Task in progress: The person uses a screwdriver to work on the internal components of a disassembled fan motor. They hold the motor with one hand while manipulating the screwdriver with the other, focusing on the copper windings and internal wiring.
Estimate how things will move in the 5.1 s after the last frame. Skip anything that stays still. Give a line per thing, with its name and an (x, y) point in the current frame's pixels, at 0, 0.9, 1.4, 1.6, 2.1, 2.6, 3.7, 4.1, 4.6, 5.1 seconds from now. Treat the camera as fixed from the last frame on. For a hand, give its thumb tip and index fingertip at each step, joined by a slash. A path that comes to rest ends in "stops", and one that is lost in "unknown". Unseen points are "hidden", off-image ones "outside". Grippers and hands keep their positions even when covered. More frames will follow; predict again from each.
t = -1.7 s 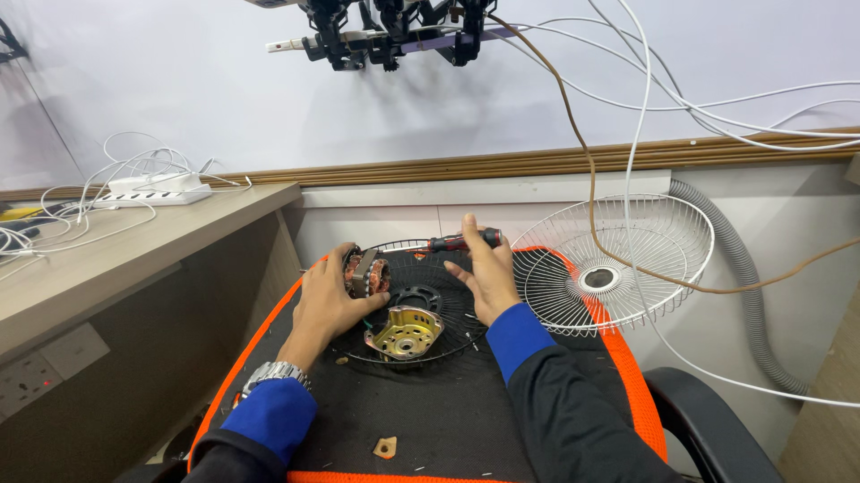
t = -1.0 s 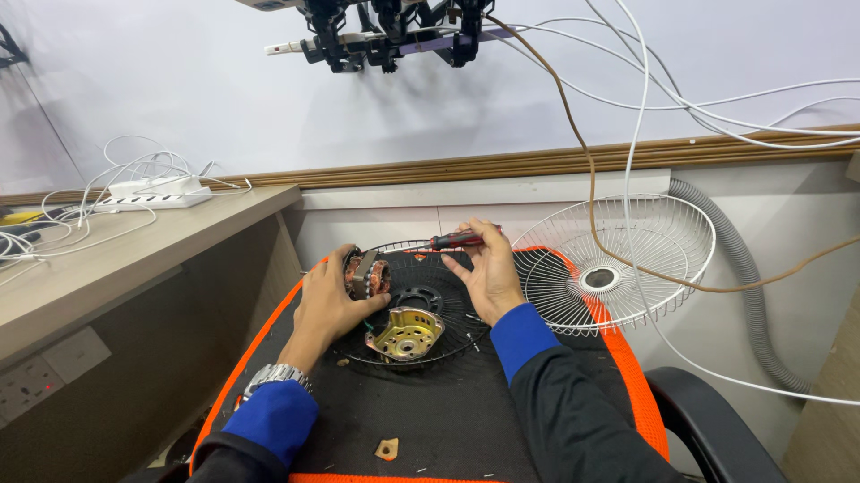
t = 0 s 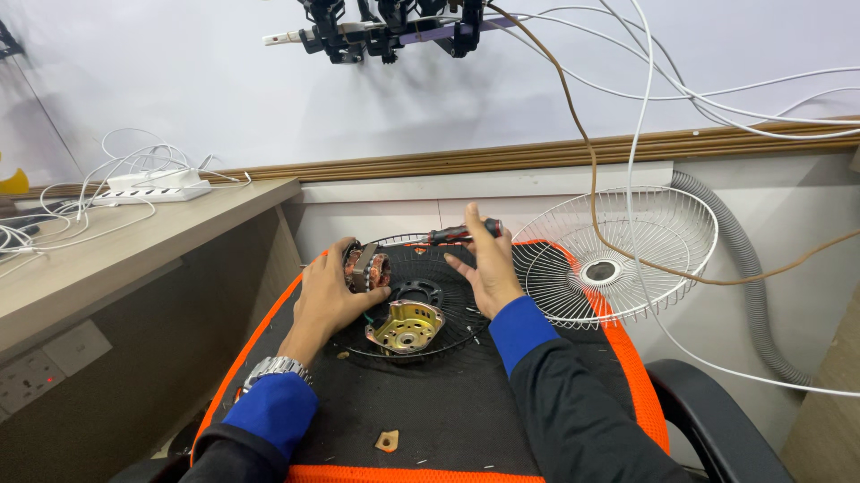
red and black screwdriver: (441, 236) (438, 231) (441, 236) (470, 232) (443, 232) stops
left hand: (386, 296)/(347, 241) (384, 295)/(346, 240) (387, 296)/(350, 241) (391, 292)/(348, 239) (383, 269)/(347, 238) (379, 261)/(347, 240) (380, 262)/(348, 240) (393, 300)/(352, 234) (384, 288)/(341, 223) (394, 281)/(346, 243)
right hand: (475, 215)/(476, 226) (460, 216)/(468, 224) (459, 220)/(466, 227) (491, 212)/(499, 215) (470, 211)/(470, 211) (469, 211)/(469, 210) (470, 214)/(471, 214) (477, 218)/(469, 213) (465, 218)/(471, 212) (475, 212)/(468, 221)

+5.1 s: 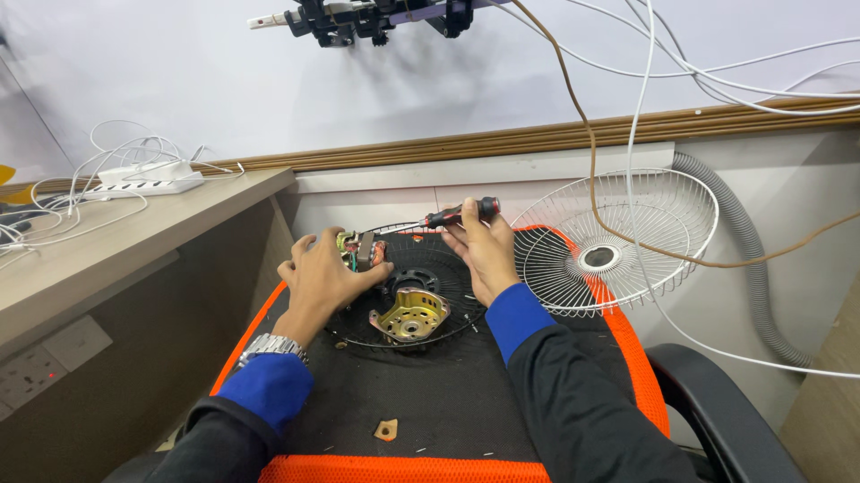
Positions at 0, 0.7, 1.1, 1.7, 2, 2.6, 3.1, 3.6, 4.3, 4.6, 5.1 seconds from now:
right hand: (468, 199)/(461, 210) (447, 205)/(445, 214) (459, 199)/(457, 202) (459, 202)/(473, 214) (470, 197)/(471, 193) (470, 201)/(466, 199) (472, 200)/(460, 202) (470, 200)/(465, 201) (470, 202)/(463, 205) (468, 198)/(463, 210) (463, 200)/(464, 211)

